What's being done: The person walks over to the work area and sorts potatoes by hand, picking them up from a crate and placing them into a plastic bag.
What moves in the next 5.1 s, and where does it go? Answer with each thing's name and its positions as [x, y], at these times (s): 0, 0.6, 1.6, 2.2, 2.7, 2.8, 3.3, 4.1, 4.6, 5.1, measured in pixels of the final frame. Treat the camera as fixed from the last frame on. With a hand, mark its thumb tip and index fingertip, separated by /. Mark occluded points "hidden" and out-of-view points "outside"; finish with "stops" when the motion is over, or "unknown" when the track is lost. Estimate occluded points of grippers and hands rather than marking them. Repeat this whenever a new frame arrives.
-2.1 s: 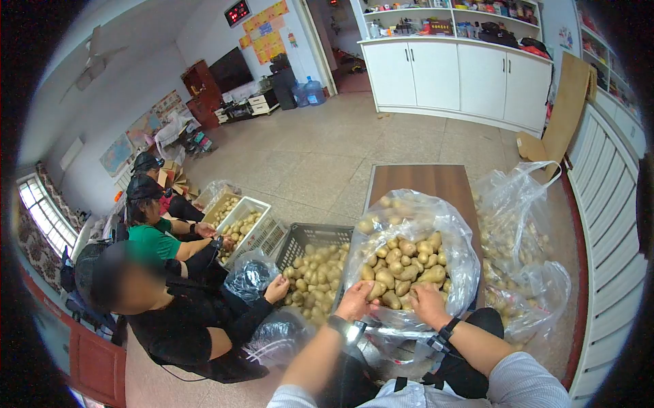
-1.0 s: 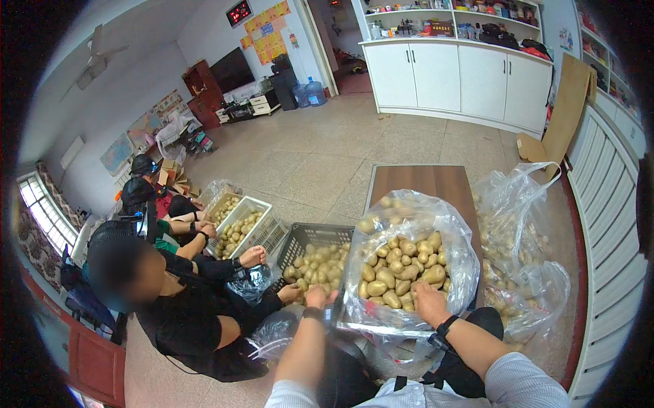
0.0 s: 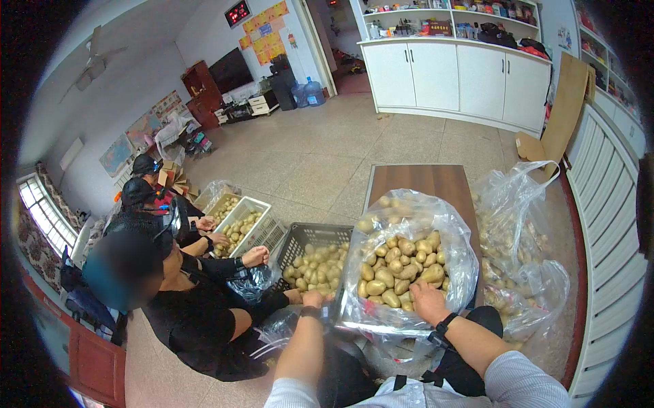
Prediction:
oval yellow potato: hidden hidden [390, 297] [382, 295] [359, 283] [354, 282] hidden hidden hidden hidden
left hand: [330, 295]/[319, 299] [343, 291]/[329, 293] [382, 289]/[385, 288] [389, 296]/[388, 290] [356, 278]/[357, 276] [350, 277]/[352, 275] [341, 288]/[331, 284] [323, 296]/[319, 297] [340, 293]/[330, 294] [346, 289]/[339, 290]
right hand: [418, 300]/[415, 290] [416, 298]/[414, 291] [392, 292]/[394, 298] [393, 290]/[393, 307] [421, 293]/[424, 287] [422, 295]/[425, 288] [426, 297]/[426, 291] [426, 299]/[428, 291] [426, 301]/[429, 293] [420, 289]/[427, 279]

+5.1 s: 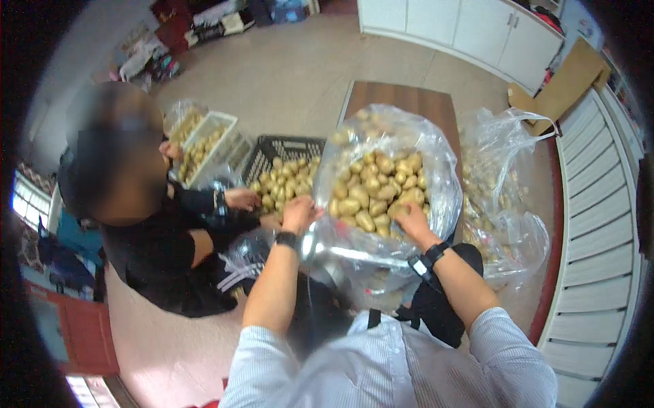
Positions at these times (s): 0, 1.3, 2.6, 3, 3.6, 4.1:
large yellow potato: [399, 211] [358, 213] [287, 207] hidden hidden hidden
small yellow potato: hidden hidden [380, 233] [383, 229] [381, 220] [364, 220]
left hand: [317, 207]/[309, 209] [354, 212]/[356, 207] [287, 213]/[284, 212] [295, 201]/[298, 200] [346, 204]/[347, 205] [363, 215]/[364, 216]
right hand: [399, 214]/[406, 204] [373, 202]/[371, 217] [383, 240]/[382, 225] [387, 235]/[383, 223] [377, 215]/[379, 226] [367, 214]/[372, 228]

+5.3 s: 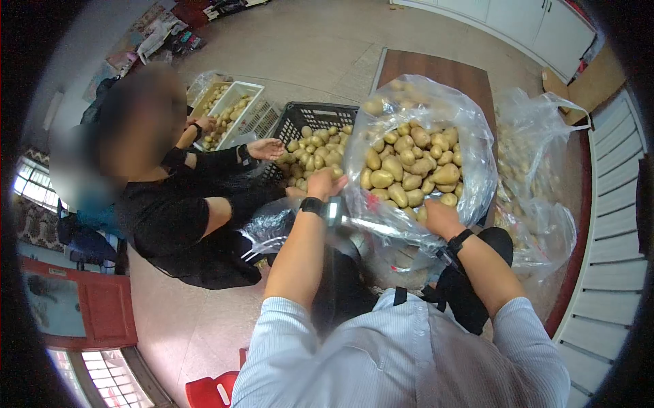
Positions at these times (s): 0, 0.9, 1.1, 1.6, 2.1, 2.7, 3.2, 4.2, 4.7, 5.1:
large oval yellow potato: [423, 214] [424, 211] [426, 204] [423, 193] [417, 197] [401, 200] [368, 167] [310, 175] hidden hidden
left hand: [335, 169]/[334, 173] [321, 177]/[317, 187] [319, 182]/[313, 187] [317, 182]/[310, 186] [349, 178]/[348, 175] [400, 191]/[399, 193] [358, 161]/[360, 163] [300, 175]/[307, 180] [316, 172]/[318, 173] [324, 166]/[326, 167]
right hand: [429, 215]/[430, 207] [426, 219]/[431, 207] [423, 208]/[433, 195] [430, 186]/[424, 188] [427, 180]/[416, 193] [412, 187]/[406, 201] [405, 264]/[405, 242] [437, 177]/[439, 161] [445, 205]/[447, 204] [442, 214]/[442, 215]

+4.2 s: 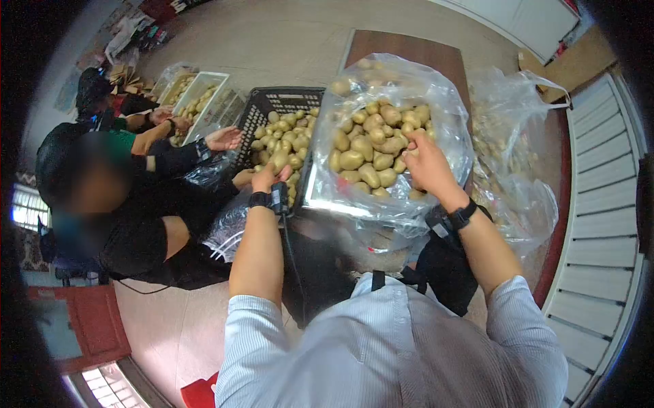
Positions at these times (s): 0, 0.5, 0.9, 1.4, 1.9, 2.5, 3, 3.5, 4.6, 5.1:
oblong yellow potato: hidden hidden hidden [408, 200] [400, 183] [379, 171] [347, 154] [308, 153] hidden hidden
left hand: [268, 162]/[275, 167] [283, 157]/[286, 159] [290, 151]/[292, 151] [307, 150]/[307, 149] [335, 152]/[336, 152] [373, 169]/[374, 171] [357, 157]/[355, 153] [307, 143]/[311, 145] [285, 171]/[274, 175] [282, 165]/[280, 169]
right hand: [409, 154]/[411, 138] [419, 184]/[421, 182] [417, 193]/[417, 194] [416, 199]/[416, 198] [399, 175]/[401, 178] [386, 162]/[380, 164] [390, 168]/[387, 166] [413, 180]/[415, 169] [413, 187]/[414, 178] [410, 192]/[408, 184]

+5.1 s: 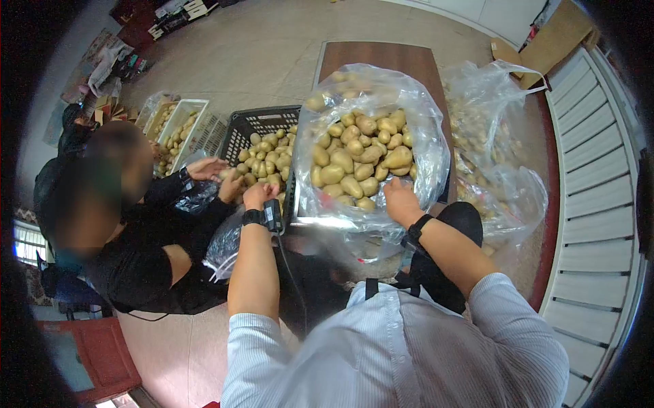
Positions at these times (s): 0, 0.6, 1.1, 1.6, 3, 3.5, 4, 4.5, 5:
oval yellow potato: hidden [374, 185] [351, 189] [331, 177] [279, 184] hidden hidden hidden hidden
left hand: [267, 186]/[265, 191] [303, 168]/[305, 167] [347, 179]/[350, 181] [327, 171]/[329, 171] [274, 178]/[277, 180] [268, 182]/[270, 188] [272, 188]/[271, 189] [275, 189]/[270, 193] [286, 190]/[272, 192]
right hand: [393, 198]/[390, 191] [382, 180]/[375, 175] [358, 186]/[354, 179] [388, 182]/[394, 172] [411, 182]/[417, 171] [407, 186]/[424, 172] [402, 188]/[425, 173] [395, 194]/[405, 179] [391, 184]/[401, 174]

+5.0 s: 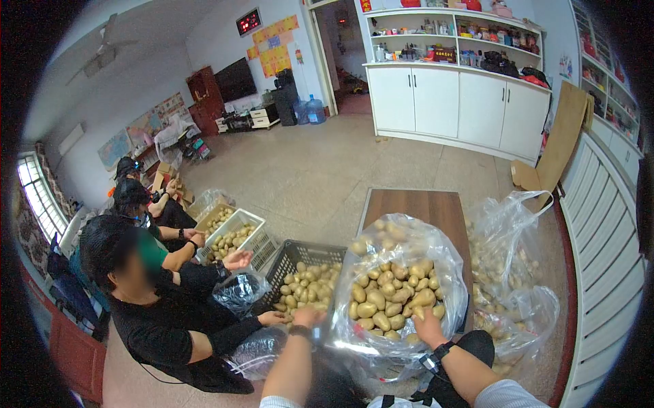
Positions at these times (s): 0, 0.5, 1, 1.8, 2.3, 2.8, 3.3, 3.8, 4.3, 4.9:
large yellow potato: [418, 313] [401, 312] [378, 320] [317, 304] [309, 309] [308, 309] hidden hidden hidden hidden
round brownish potato: hidden hidden hidden hidden hidden [419, 324] [408, 327] [397, 318] [377, 325] [355, 308]
left hand: [326, 315]/[313, 315] [363, 307]/[364, 306] [377, 311]/[383, 315] [308, 300]/[315, 301] [302, 304]/[307, 306] [301, 312]/[301, 309] [308, 315]/[306, 315] [350, 302]/[350, 304] [380, 314]/[381, 319] [351, 298]/[356, 299]
right hand: [415, 318]/[424, 310] [402, 312]/[404, 314] [385, 315]/[388, 323] [405, 319]/[406, 318] [404, 336]/[403, 327] [408, 343]/[411, 334] [405, 328]/[408, 321] [398, 316]/[391, 315] [381, 321]/[380, 327] [412, 322]/[414, 315]

